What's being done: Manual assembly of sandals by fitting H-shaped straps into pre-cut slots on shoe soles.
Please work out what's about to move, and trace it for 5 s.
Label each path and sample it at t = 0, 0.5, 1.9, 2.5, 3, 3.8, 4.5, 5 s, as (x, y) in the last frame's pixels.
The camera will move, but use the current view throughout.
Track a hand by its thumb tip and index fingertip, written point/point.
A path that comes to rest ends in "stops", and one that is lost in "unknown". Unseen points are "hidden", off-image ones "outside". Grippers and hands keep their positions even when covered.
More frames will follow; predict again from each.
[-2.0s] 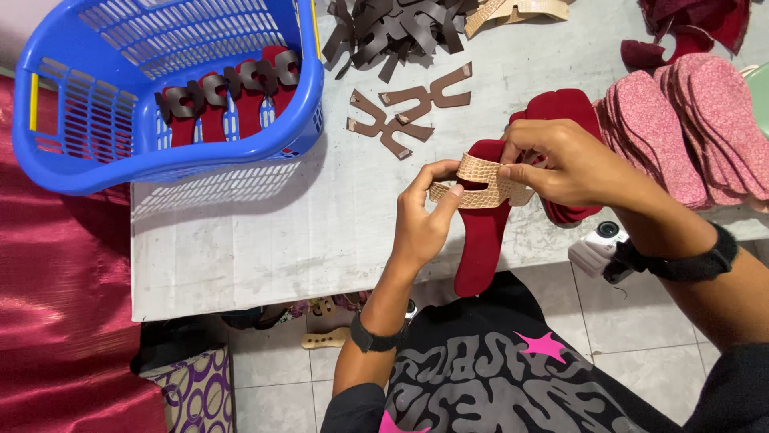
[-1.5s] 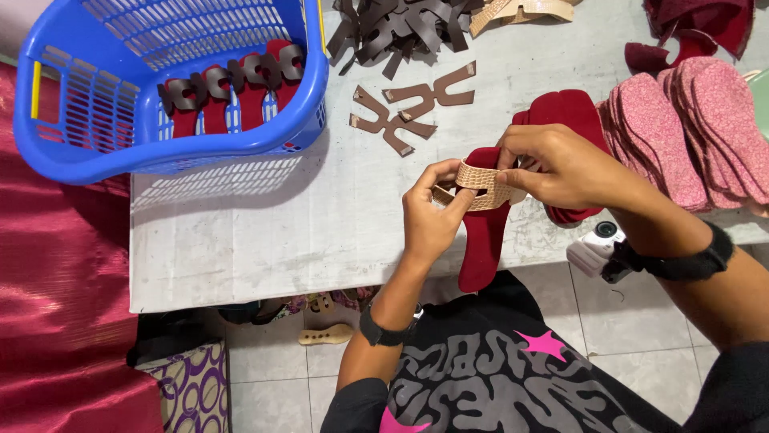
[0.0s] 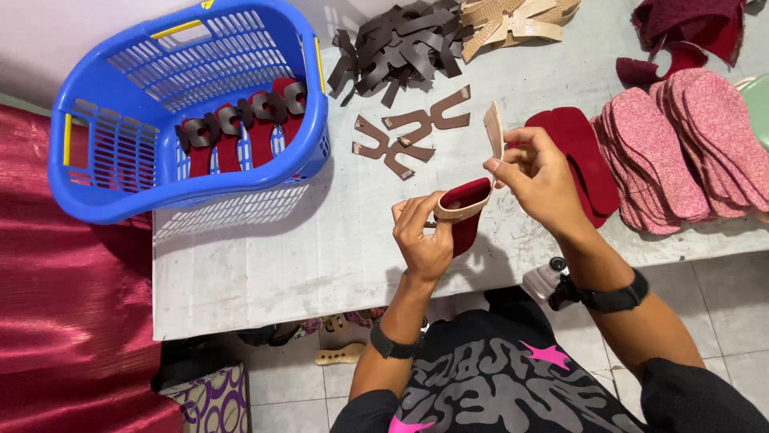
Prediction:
red sandal sole: (465, 216) (449, 213) (452, 219) (457, 233) (460, 259) (473, 231) (483, 242) (481, 243)
tan textured H-shaped strap: (473, 204) (465, 228) (461, 244) (463, 242) (475, 230) (454, 199) (463, 206) (465, 210)
left hand: (453, 203)/(447, 193) (441, 211)/(431, 201) (444, 216)/(440, 207) (440, 224)/(443, 210) (443, 210)/(449, 200) (426, 208)/(427, 194) (439, 215)/(439, 201) (441, 211)/(442, 197)
right hand: (490, 164)/(502, 141) (488, 190)/(478, 176) (492, 212)/(460, 201) (468, 222)/(461, 205) (467, 208)/(468, 210) (499, 217)/(496, 185) (495, 217)/(490, 195) (493, 220)/(487, 204)

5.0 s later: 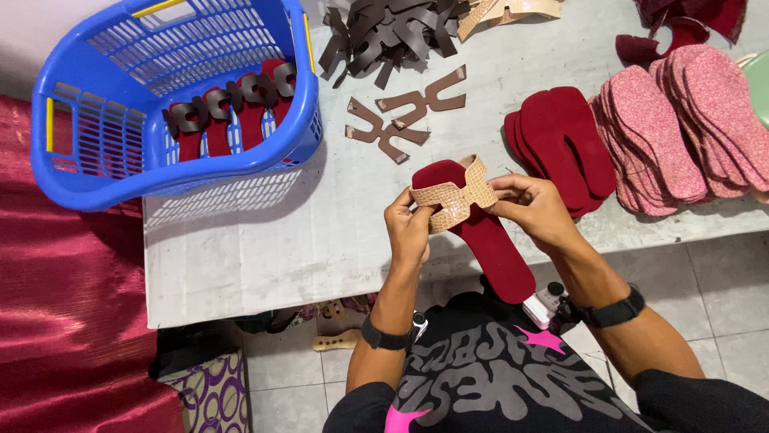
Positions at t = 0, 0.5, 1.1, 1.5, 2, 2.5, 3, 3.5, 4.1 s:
red sandal sole: (478, 229) (477, 233) (469, 242) (455, 241) (454, 232) (440, 242) (448, 223) (446, 241) (517, 171)
tan textured H-shaped strap: (461, 196) (467, 201) (463, 217) (467, 243) (462, 259) (435, 257) (446, 249) (459, 237) (533, 163)
left hand: (437, 197)/(438, 183) (438, 202)/(439, 187) (441, 208)/(444, 202) (447, 216)/(447, 210) (453, 241)/(460, 217) (441, 242)/(436, 230) (444, 223)/(439, 215) (447, 210)/(454, 184) (505, 155)/(490, 123)
right hand: (490, 206)/(484, 189) (484, 206)/(475, 198) (477, 216)/(470, 210) (500, 237)/(481, 199) (479, 235)/(464, 210) (468, 237)/(456, 224) (467, 227)/(457, 215) (472, 220)/(474, 208) (552, 149)/(545, 142)

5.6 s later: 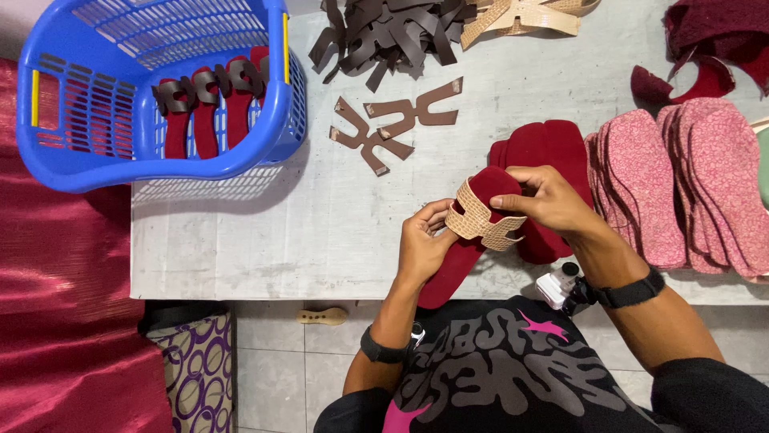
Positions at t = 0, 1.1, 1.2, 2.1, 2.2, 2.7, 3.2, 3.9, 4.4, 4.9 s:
red sandal sole: (466, 242) (446, 254) (442, 255) (425, 255) (425, 257) (424, 255) (431, 249) (437, 211) (460, 190) (477, 186)
tan textured H-shaped strap: (483, 225) (465, 240) (463, 241) (443, 237) (444, 239) (443, 241) (446, 228) (432, 189) (451, 162) (467, 161)
left hand: (466, 225)/(459, 200) (448, 233)/(455, 229) (444, 232)/(452, 224) (432, 235)/(441, 219) (428, 236)/(438, 223) (431, 231)/(431, 223) (435, 223)/(442, 218) (428, 192)/(432, 183) (442, 168)/(442, 162) (459, 165)/(460, 156)
right hand: (493, 204)/(485, 194) (482, 226)/(475, 211) (473, 228)/(468, 212) (450, 224)/(439, 217) (452, 227)/(443, 215) (451, 227)/(442, 218) (452, 209)/(450, 204) (511, 139)/(495, 142) (486, 187)/(495, 152) (493, 169)/(498, 144)

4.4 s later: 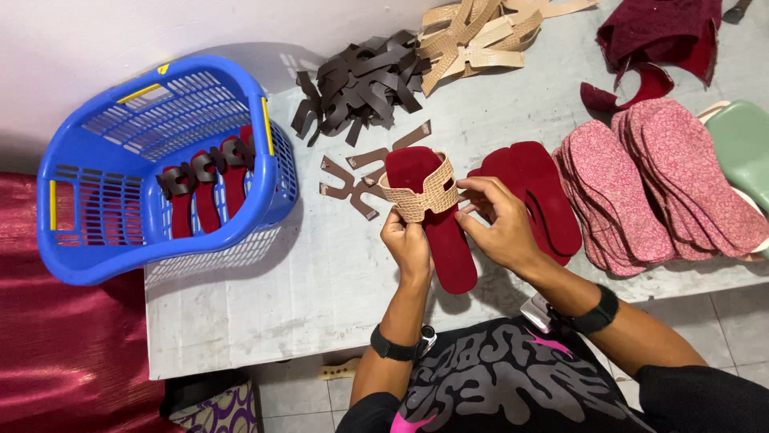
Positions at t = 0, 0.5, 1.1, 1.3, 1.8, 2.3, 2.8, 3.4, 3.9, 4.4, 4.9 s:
red sandal sole: (437, 223) (454, 216) (457, 214) (459, 214) (461, 217) (481, 211) (483, 234) (499, 244) (503, 248) stops
tan textured H-shaped strap: (424, 198) (440, 195) (446, 195) (449, 198) (454, 201) (474, 189) (473, 226) (477, 238) (478, 241) (473, 236) (468, 233)
left hand: (418, 205)/(418, 199) (434, 200)/(434, 191) (439, 200)/(436, 193) (442, 202)/(439, 195) (446, 207)/(441, 199) (447, 223)/(454, 192) (418, 191)/(424, 172) (454, 230)/(454, 212) (457, 228)/(458, 215) (455, 221)/(447, 215) (449, 216)/(446, 211)
right hand: (459, 216)/(459, 184) (464, 198)/(464, 175) (463, 190)/(459, 178) (465, 191)/(460, 183) (465, 194)/(459, 187) (485, 186)/(477, 176) (477, 214)/(464, 198) (482, 229)/(473, 227) (487, 239)/(472, 236) (484, 234)/(469, 232) (488, 240)/(465, 226)

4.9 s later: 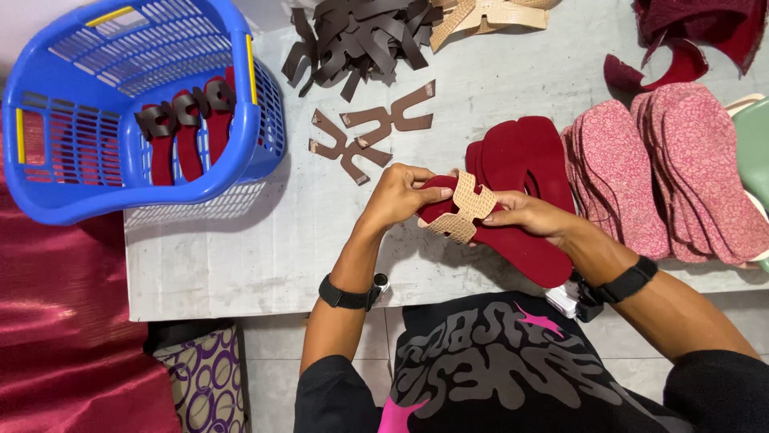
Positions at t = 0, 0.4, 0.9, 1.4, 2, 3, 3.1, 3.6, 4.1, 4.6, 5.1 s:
red sandal sole: (497, 233) (498, 236) (480, 245) (368, 251) (257, 243) (127, 85) (158, 73) (227, 85) (264, 120) (259, 126) (208, 123)
tan textured H-shaped strap: (465, 212) (469, 217) (457, 231) (350, 234) (245, 224) (97, 50) (129, 34) (213, 46) (255, 90) (250, 98) (203, 95)
left hand: (447, 193)/(445, 187) (448, 198)/(447, 190) (424, 209)/(422, 204) (304, 218)/(306, 209) (180, 208)/(186, 196) outside/(25, 78) (4, 84)/(58, 82) (31, 105)/(59, 96) (25, 140)/(43, 127) (47, 141)/(65, 132) (18, 184)/(46, 175)
right hand: (485, 221)/(463, 203) (488, 224)/(465, 214) (470, 228)/(454, 222) (359, 230)/(350, 223) (264, 219)/(263, 212) (119, 50)/(124, 51) (153, 39)/(160, 43) (232, 62)/(235, 63) (266, 98)/(271, 98) (251, 105)/(257, 108) (10, 17)/(11, 14)

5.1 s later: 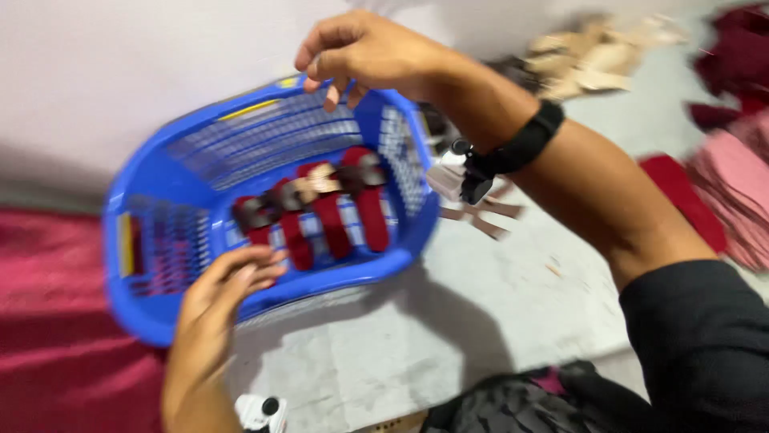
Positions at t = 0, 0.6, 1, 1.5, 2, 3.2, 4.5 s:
red sandal sole: (680, 198) (680, 198) (674, 207) (672, 204) (642, 233) (561, 251) (599, 255)
tan textured H-shaped strap: hidden hidden hidden hidden hidden (629, 47) (678, 139)
left hand: (248, 269)/(267, 255) (452, 281)/(457, 273) (606, 238)/(603, 235) (635, 247)/(633, 248) (643, 260)/(625, 247) (584, 221)/(580, 217) (639, 233)/(633, 224)
right hand: (318, 65)/(306, 63) (729, 229)/(738, 213) (694, 251)/(711, 221) (723, 235)/(738, 206) (731, 249)/(692, 255) (615, 57)/(609, 63) (713, 144)/(708, 135)

